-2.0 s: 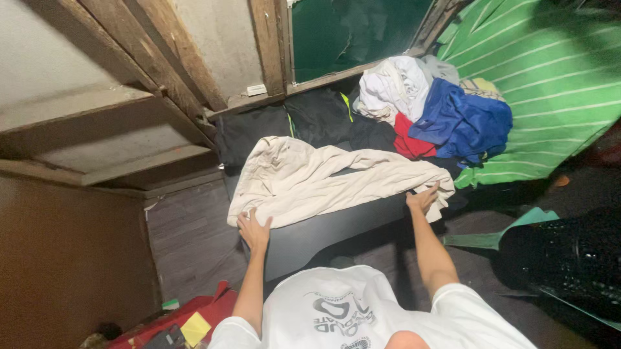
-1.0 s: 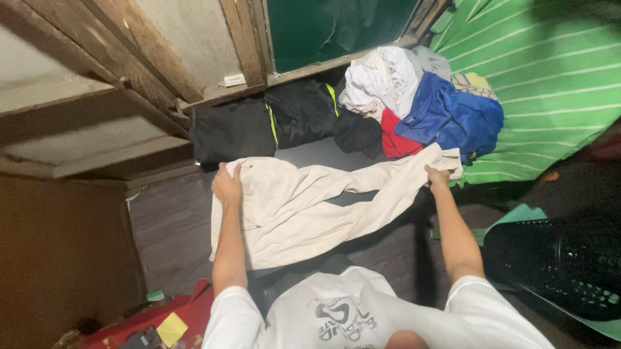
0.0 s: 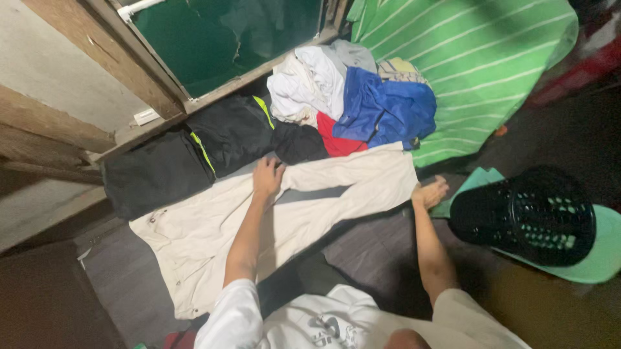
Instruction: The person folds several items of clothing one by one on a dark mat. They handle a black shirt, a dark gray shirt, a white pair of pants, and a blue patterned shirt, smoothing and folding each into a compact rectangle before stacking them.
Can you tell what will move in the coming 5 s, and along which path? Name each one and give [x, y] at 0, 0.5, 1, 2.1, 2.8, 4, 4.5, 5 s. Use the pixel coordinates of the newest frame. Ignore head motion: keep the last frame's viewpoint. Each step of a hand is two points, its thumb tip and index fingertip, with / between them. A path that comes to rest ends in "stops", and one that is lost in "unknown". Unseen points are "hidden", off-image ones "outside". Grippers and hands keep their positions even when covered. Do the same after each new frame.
cream pants: [277, 213] [261, 208] [260, 202] [264, 201] [259, 217] [269, 217] [267, 212] [270, 207]
left hand: [282, 168]/[277, 164] [229, 175]/[225, 176] [272, 203]/[246, 178] [264, 215]/[240, 194] [189, 312]/[176, 330] [146, 286]/[126, 290] [187, 238]/[165, 228] [246, 211]/[236, 206]
right hand: [420, 176]/[436, 170] [398, 124]/[404, 119] [385, 119]/[396, 124] [403, 157]/[414, 156] [381, 189]/[382, 189] [385, 128]/[405, 122] [382, 128]/[389, 126] [380, 120]/[393, 118]

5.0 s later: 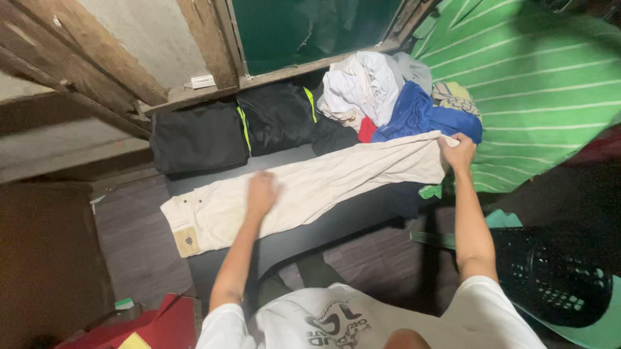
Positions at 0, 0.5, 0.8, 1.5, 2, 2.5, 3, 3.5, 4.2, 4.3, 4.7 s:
cream pants: [306, 189] [307, 187] [318, 184] [314, 185] [310, 189] [322, 188] [244, 205] [248, 203] [250, 208] stops
left hand: [281, 186]/[273, 179] [284, 206]/[285, 204] [288, 224]/[288, 222] [296, 177]/[295, 160] [438, 155]/[437, 136] [384, 127]/[389, 124] [166, 175]/[193, 173] [194, 217]/[185, 212] [192, 214]/[179, 211] [193, 211]/[174, 206] [220, 214]/[180, 196]
right hand: [437, 136]/[449, 138] [441, 129]/[445, 126] [474, 121]/[474, 116] [437, 151]/[465, 151] [445, 150]/[444, 154] [402, 165]/[416, 155] [191, 255]/[184, 231] [303, 177]/[319, 179] [302, 192]/[314, 193] [305, 193]/[316, 196] [309, 190]/[319, 200]

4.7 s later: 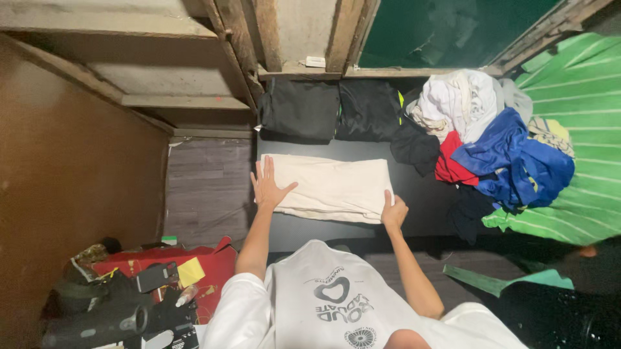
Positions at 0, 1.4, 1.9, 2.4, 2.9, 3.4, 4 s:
cream pants: [327, 188] [286, 185] [328, 194] [384, 96] [377, 103] [384, 107] [378, 102]
blue shorts with camouflage stripes: [514, 163] [514, 163] [514, 163] [514, 163] [514, 163] [524, 173] [553, 154]
left hand: [296, 184]/[268, 157] [238, 192]/[240, 195] [307, 183]/[303, 189] [359, 88]/[345, 84] [383, 96]/[377, 71] [396, 110]/[379, 77] [534, 173]/[540, 156]
right hand: [386, 186]/[390, 199] [286, 165]/[299, 155] [350, 185]/[350, 187] [412, 92]/[414, 93] [380, 96]/[396, 74] [512, 133]/[543, 124] outside

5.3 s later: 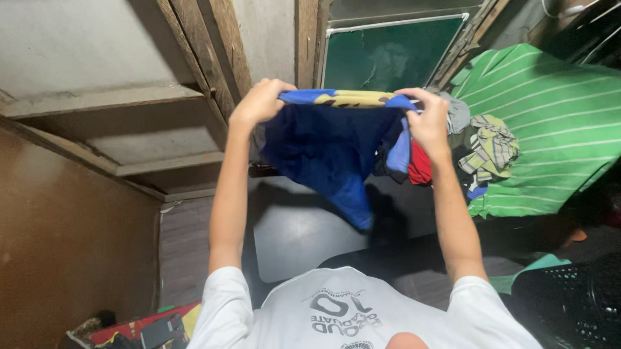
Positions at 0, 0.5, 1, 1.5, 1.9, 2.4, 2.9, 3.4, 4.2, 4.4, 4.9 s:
blue shorts with camouflage stripes: [335, 145] [366, 122] [353, 181] [321, 220] [326, 226] [327, 220] [327, 221] [323, 221] [304, 233] [305, 233] [322, 233]
left hand: [287, 100]/[298, 92] [300, 86]/[300, 82] [273, 167]/[288, 156] [264, 220]/[253, 217] [270, 208]/[263, 195] [274, 193]/[281, 181] [278, 188]/[275, 187] [313, 163]/[310, 172] [289, 182]/[273, 176] [290, 185]/[275, 176] [274, 183]/[264, 177]
right hand: [408, 107]/[399, 94] [458, 90]/[456, 83] [403, 209]/[396, 195] [354, 215]/[355, 211] [364, 207]/[370, 203] [333, 166]/[341, 167] [328, 172]/[335, 175] [338, 206]/[344, 191] [307, 292]/[322, 289] [329, 274]/[343, 255] [355, 246]/[356, 242]

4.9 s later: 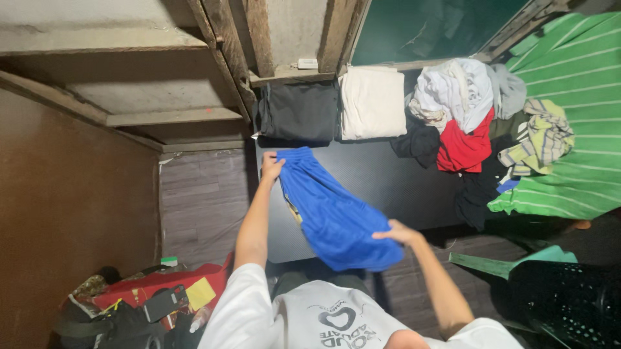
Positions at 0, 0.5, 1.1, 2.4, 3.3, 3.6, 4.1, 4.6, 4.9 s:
blue shorts with camouflage stripes: [335, 213] [335, 191] [339, 197] [302, 193] [327, 196] [328, 195] [332, 200] [344, 182] [331, 210]
left hand: [288, 155]/[277, 147] [271, 188]/[255, 183] [279, 211]/[260, 211] [291, 214]/[267, 207] [293, 179]/[283, 173] [309, 191]/[294, 176] [328, 182]/[317, 171] [313, 190]/[314, 175] [298, 232]/[312, 211]
right hand: [371, 236]/[371, 229] [393, 171]/[405, 176] [390, 222]/[402, 227] [327, 213]/[341, 207] [340, 227]/[331, 229] [354, 200]/[366, 202] [350, 205]/[353, 204] [372, 212]/[377, 200] [347, 250]/[341, 236]

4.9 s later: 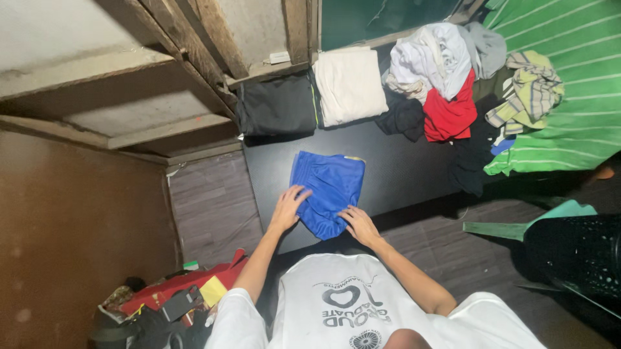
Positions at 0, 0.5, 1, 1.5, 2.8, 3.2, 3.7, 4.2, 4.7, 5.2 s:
blue shorts with camouflage stripes: [327, 191] [328, 182] [332, 177] [360, 99] [358, 65] [362, 56] [362, 64] stops
white garment: [432, 58] [432, 58] [432, 58] [432, 58] [432, 58] [437, 54] [489, 42] [499, 57] [522, 10] [331, 102]
gray garment: [485, 49] [485, 49] [485, 49] [485, 49] [485, 49] [485, 49] [489, 2] [594, 4] outside outside
off-white patterned garment: [408, 87] [408, 87] [408, 87] [408, 87] [408, 87] [408, 87] [408, 87] [408, 87] [408, 110] [402, 100]
left hand: [297, 216]/[307, 194] [306, 179]/[301, 182] [318, 167]/[289, 166] [339, 77]/[324, 67] [377, 79]/[354, 47] [403, 94]/[384, 58] [432, 73]/[429, 84] [477, 27]/[479, 20] outside [332, 62]/[313, 41]
right hand: [347, 227]/[339, 214] [353, 183]/[356, 184] [351, 168]/[362, 172] [393, 106]/[391, 110] [431, 108]/[435, 107] [466, 51]/[478, 37] [573, 7]/outside outside [440, 97]/[438, 82] [430, 103]/[428, 88]

